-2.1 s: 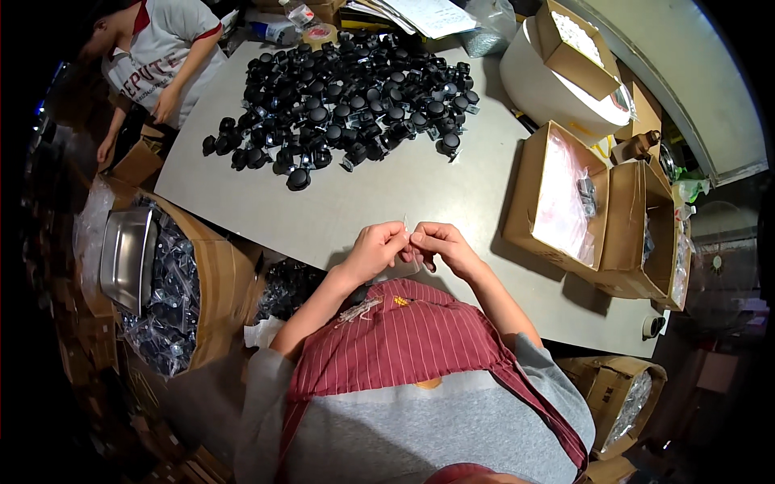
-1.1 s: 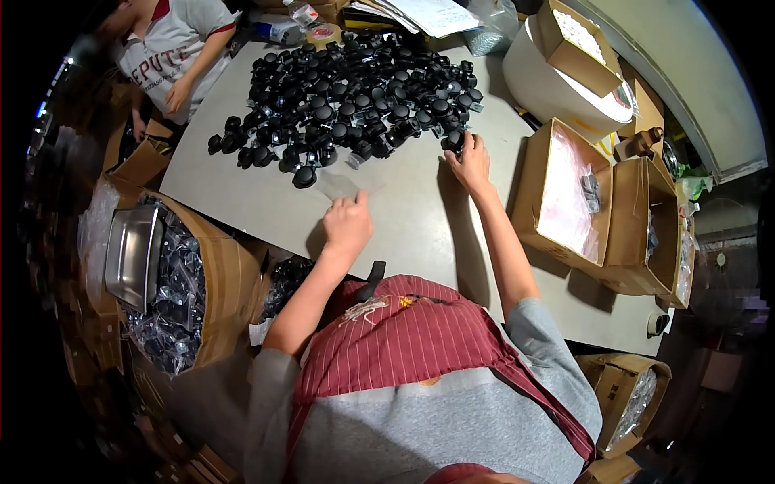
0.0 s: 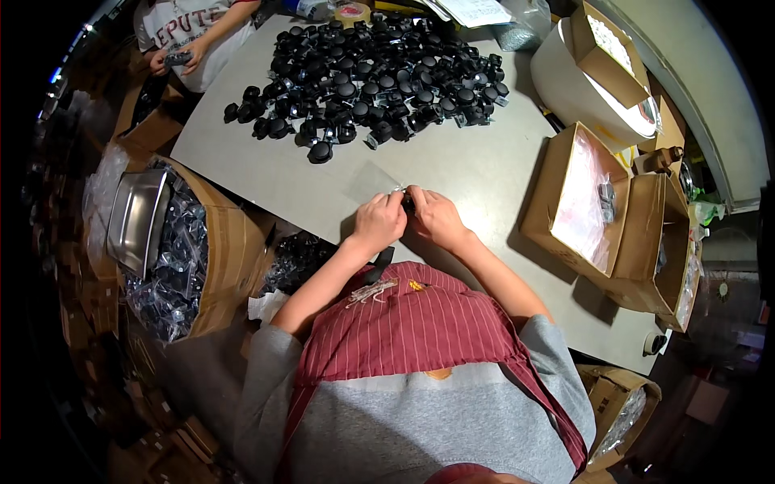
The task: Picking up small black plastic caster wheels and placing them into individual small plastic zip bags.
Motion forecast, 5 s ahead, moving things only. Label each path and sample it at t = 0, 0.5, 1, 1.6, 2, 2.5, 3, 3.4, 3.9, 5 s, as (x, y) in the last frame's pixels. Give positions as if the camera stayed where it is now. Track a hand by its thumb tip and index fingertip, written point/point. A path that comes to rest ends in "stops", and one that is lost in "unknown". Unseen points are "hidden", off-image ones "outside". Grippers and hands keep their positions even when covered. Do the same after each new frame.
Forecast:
small clear zip bag: (375, 185) (360, 195) (366, 197) (368, 202) (362, 201) (360, 206) (359, 207) (350, 201) (340, 195) (393, 218)
black plastic caster wheel: (407, 202) (380, 199) (358, 195) (359, 195) (359, 196) (357, 199) (353, 200) (342, 190) (331, 186) (387, 233)
black plastic caster wheel: hidden hidden hidden (408, 189) (401, 221) (388, 219) (378, 219) (367, 210) (353, 201) (400, 221)
left hand: (398, 206)/(399, 199) (400, 213)/(404, 205) (377, 216)/(379, 199) (369, 223)/(361, 222) (385, 226)/(379, 228) (389, 232)/(383, 233) (386, 235)/(368, 230) (375, 231)/(360, 221) (358, 222)/(355, 214) (387, 197)/(387, 195)
right hand: (411, 213)/(410, 194) (404, 211)/(406, 191) (394, 199)/(392, 179) (408, 191)/(409, 177) (406, 227)/(411, 209) (395, 231)/(390, 207) (390, 227)/(390, 206) (381, 228)/(386, 216) (378, 214)/(373, 200) (407, 207)/(409, 201)

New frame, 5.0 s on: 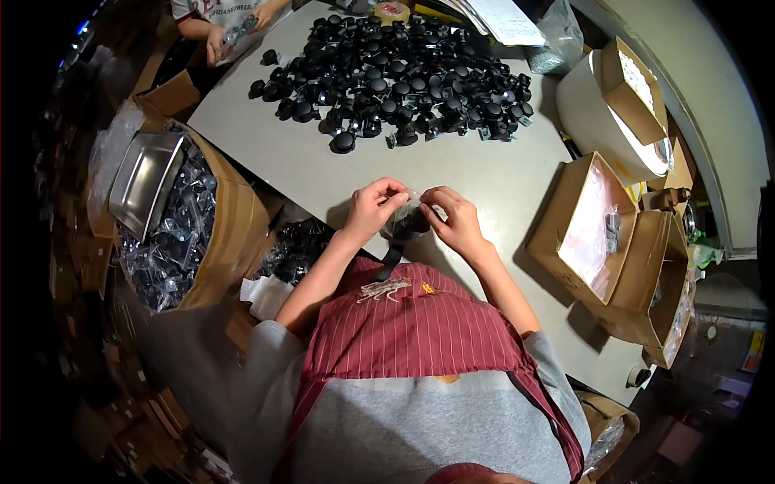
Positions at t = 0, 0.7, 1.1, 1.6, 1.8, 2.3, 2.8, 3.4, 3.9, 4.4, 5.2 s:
small clear zip bag: (408, 217) (412, 225) (639, 235) hidden hidden hidden hidden hidden hidden hidden hidden
black plastic caster wheel: (401, 230) (408, 233) (626, 221) hidden hidden hidden hidden hidden hidden hidden hidden
black plastic caster wheel: (414, 220) (421, 229) (641, 234) hidden hidden hidden hidden hidden hidden hidden hidden
small clear zip bag: hidden hidden hidden hidden (579, 246) (454, 214) (431, 218) (435, 218) (399, 186) (358, 167) (392, 184)
black plastic caster wheel: hidden hidden hidden hidden hidden hidden hidden hidden hidden (456, 130) (422, 211)
left hand: (404, 195)/(405, 194) (411, 198)/(410, 198) (395, 183)/(395, 184) (403, 199)/(405, 198) (430, 212)/(432, 202) (451, 206)/(462, 209) (422, 191)/(418, 184) (432, 217)/(425, 226) (407, 202)/(403, 194) (370, 194)/(368, 183) (410, 204)/(407, 205)
right hand: (424, 208)/(426, 202) (439, 230)/(443, 227) (644, 275)/(639, 273) (582, 261)/(584, 260) (577, 250)/(582, 242) (462, 220)/(467, 198) (445, 226)/(452, 233) (447, 219)/(455, 225) (438, 198)/(434, 178) (448, 138)/(451, 113) (426, 214)/(429, 205)

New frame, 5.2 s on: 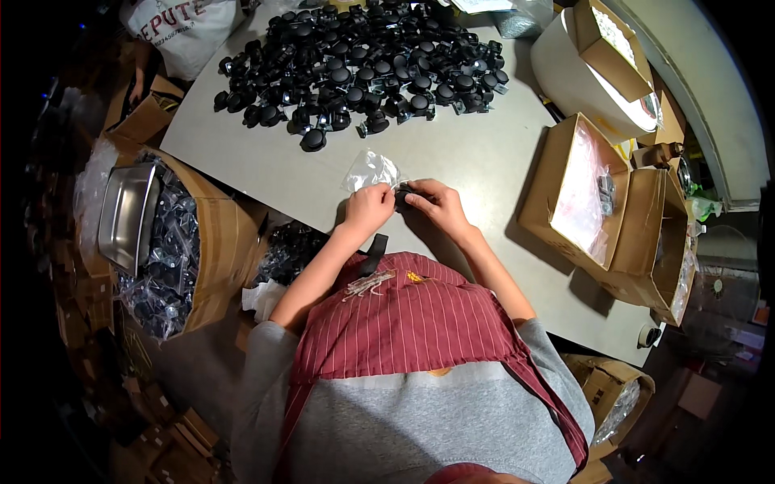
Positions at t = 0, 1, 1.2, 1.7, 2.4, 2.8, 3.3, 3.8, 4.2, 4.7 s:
small clear zip bag: (371, 174) (362, 183) (366, 183) (376, 177) (368, 180) (361, 176) (363, 178) (365, 184) (365, 181) (383, 214)
black plastic caster wheel: (404, 197) (385, 188) (387, 187) (384, 173) (361, 167) (359, 167) (360, 166) (356, 172) (357, 167) (382, 228)
black plastic caster wheel: (420, 105) (420, 105) (420, 105) (420, 105) (424, 108) (398, 188) (390, 197) (376, 192) (370, 190) (383, 215)
left hand: (392, 192)/(389, 193) (402, 206)/(410, 192) (402, 215)/(411, 197) (385, 208)/(385, 194) (378, 212)/(373, 210) (376, 212)/(368, 208) (382, 212)/(378, 211) (384, 217)/(383, 214) (379, 218)/(379, 215) (364, 202)/(361, 202)
right hand: (409, 200)/(410, 190) (404, 208)/(402, 185) (407, 206)/(407, 193) (410, 198)/(409, 189) (428, 123)/(426, 95) (411, 200)/(412, 179) (403, 210)/(396, 190) (392, 205)/(395, 179) (391, 208)/(398, 204) (402, 215)/(392, 207)

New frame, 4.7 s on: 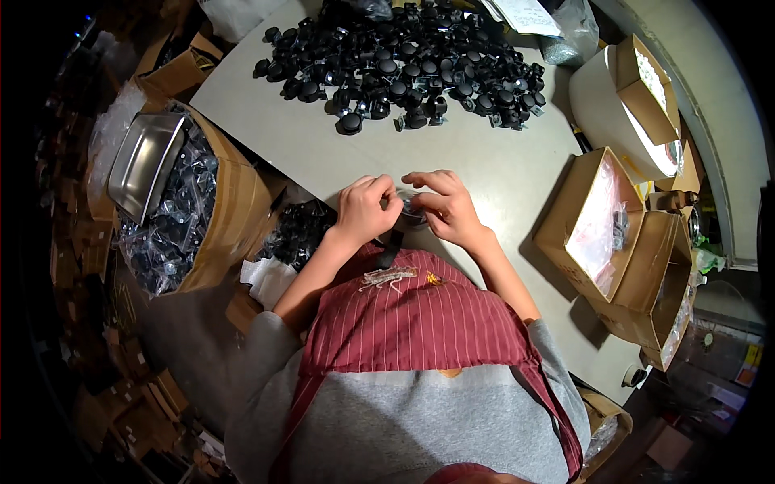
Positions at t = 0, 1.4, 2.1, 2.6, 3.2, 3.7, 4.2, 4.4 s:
small clear zip bag: (408, 208) (425, 207) (425, 219) (427, 222) (432, 219) (424, 214) (414, 219) (416, 214)
black plastic caster wheel: (404, 221) (427, 229) (425, 236) (417, 235) (415, 237) (416, 223) (403, 237) (403, 231)
black plastic caster wheel: (411, 208) (427, 205) (427, 220) (425, 223) (423, 221) (428, 213) (418, 219) (420, 214)
left hand: (391, 193)/(388, 193) (422, 219)/(432, 183) (412, 201)/(415, 196) (418, 205)/(423, 200) (415, 206)/(418, 200) (417, 204)/(420, 196) (419, 194)/(418, 185) (420, 211)/(417, 193)
right hand: (426, 213)/(419, 203) (426, 219)/(430, 190) (439, 216)/(440, 207) (435, 223)/(437, 207) (431, 233)/(442, 216) (442, 221)/(441, 211) (431, 209)/(435, 201) (435, 202)/(438, 200)

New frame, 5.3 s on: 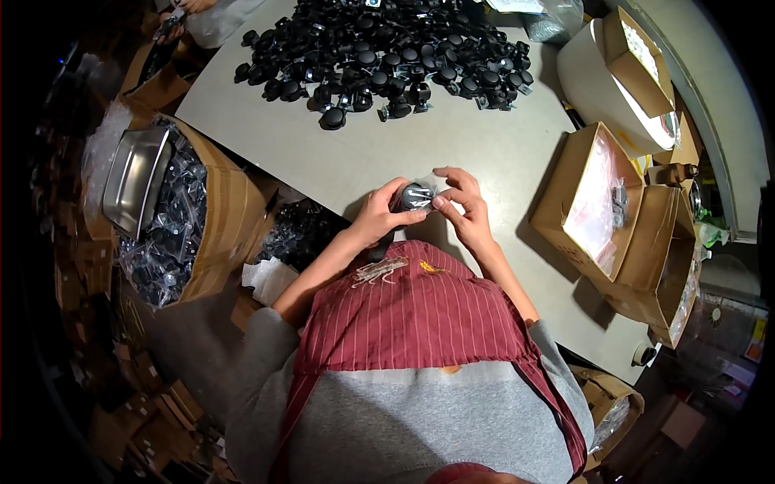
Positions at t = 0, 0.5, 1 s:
left hand: (422, 214)/(419, 196) (416, 208)/(419, 180) (411, 193)/(409, 182)

